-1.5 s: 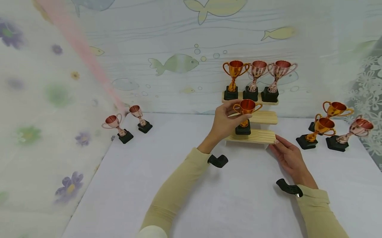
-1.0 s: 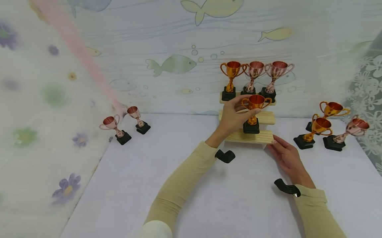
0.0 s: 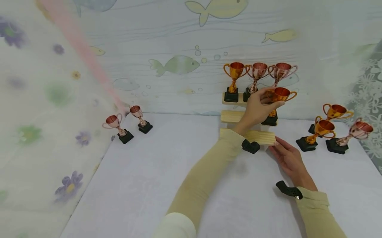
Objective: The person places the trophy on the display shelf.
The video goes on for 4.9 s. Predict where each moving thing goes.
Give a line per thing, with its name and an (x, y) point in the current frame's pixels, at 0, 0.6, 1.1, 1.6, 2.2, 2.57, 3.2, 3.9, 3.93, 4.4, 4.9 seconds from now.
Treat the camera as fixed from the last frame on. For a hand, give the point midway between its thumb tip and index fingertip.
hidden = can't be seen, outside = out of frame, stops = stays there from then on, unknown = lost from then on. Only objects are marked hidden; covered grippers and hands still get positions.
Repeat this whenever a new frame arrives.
left hand: (277, 95) (278, 94) (264, 101) (205, 131) (131, 148) (112, 138) (112, 125) (114, 121) (114, 121) (113, 122) (113, 126)

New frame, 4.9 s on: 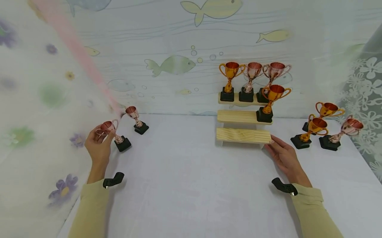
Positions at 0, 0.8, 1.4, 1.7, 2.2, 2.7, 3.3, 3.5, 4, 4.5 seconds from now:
rose-pink trophy with black base: (115, 136) (127, 147) (156, 147) (170, 143) (196, 132) (217, 128) (235, 113) (237, 110) (243, 106) (246, 104)
left hand: (108, 127) (120, 138) (152, 139) (167, 135) (194, 124) (214, 119) (233, 103) (236, 100) (244, 96) (247, 95)

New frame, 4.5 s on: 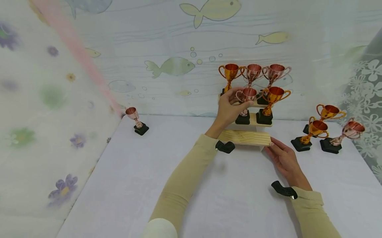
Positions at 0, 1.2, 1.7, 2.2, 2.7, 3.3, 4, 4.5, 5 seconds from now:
left hand: (247, 96) (248, 96) (230, 104) (197, 124) (156, 141) (127, 130) (126, 113) (132, 114) (134, 114)

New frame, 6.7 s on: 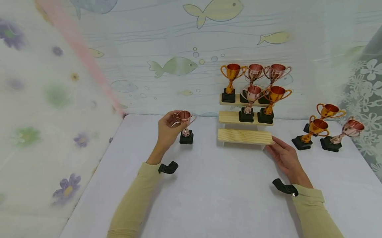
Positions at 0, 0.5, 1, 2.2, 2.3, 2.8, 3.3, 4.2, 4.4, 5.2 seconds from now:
rose-pink trophy with black base: (186, 127) (203, 119) (219, 111) (229, 104) stops
left hand: (183, 118) (202, 109) (220, 100) (231, 93) (230, 93) (224, 100) (206, 116) (215, 133) (217, 134) (218, 135)
right hand: (270, 137) (270, 137) (270, 137) (270, 137) (270, 137) (270, 137) (270, 143) (320, 135) (317, 129) (313, 125)

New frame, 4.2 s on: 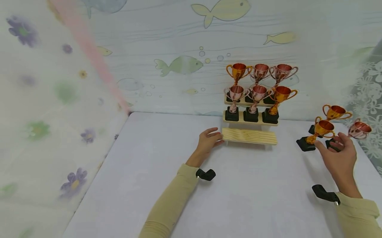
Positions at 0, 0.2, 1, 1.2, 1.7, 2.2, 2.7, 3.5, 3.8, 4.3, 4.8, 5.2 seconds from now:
gold trophy with black base: (315, 136) (315, 136) (315, 136) (314, 136) (309, 137) (302, 139) (277, 137) (242, 125) (237, 125) (234, 123) stops
right hand: (326, 136) (323, 131) (318, 126) (318, 126) (312, 127) (305, 129) (278, 128) (243, 117) (237, 116) (233, 114) (235, 115) (249, 124)

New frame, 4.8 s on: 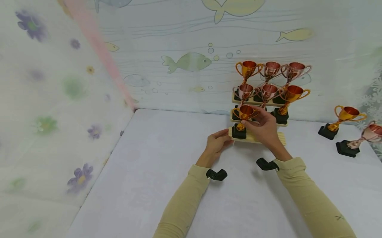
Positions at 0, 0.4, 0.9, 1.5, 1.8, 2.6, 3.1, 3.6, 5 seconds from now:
rose-pink trophy with black base: (361, 140) (361, 140) (361, 140) (361, 140) (361, 140) (360, 140) (356, 141) (348, 143) (291, 133)
right hand: (243, 114) (258, 124) (312, 138) outside outside (371, 131) (363, 130) (352, 133) (292, 124)

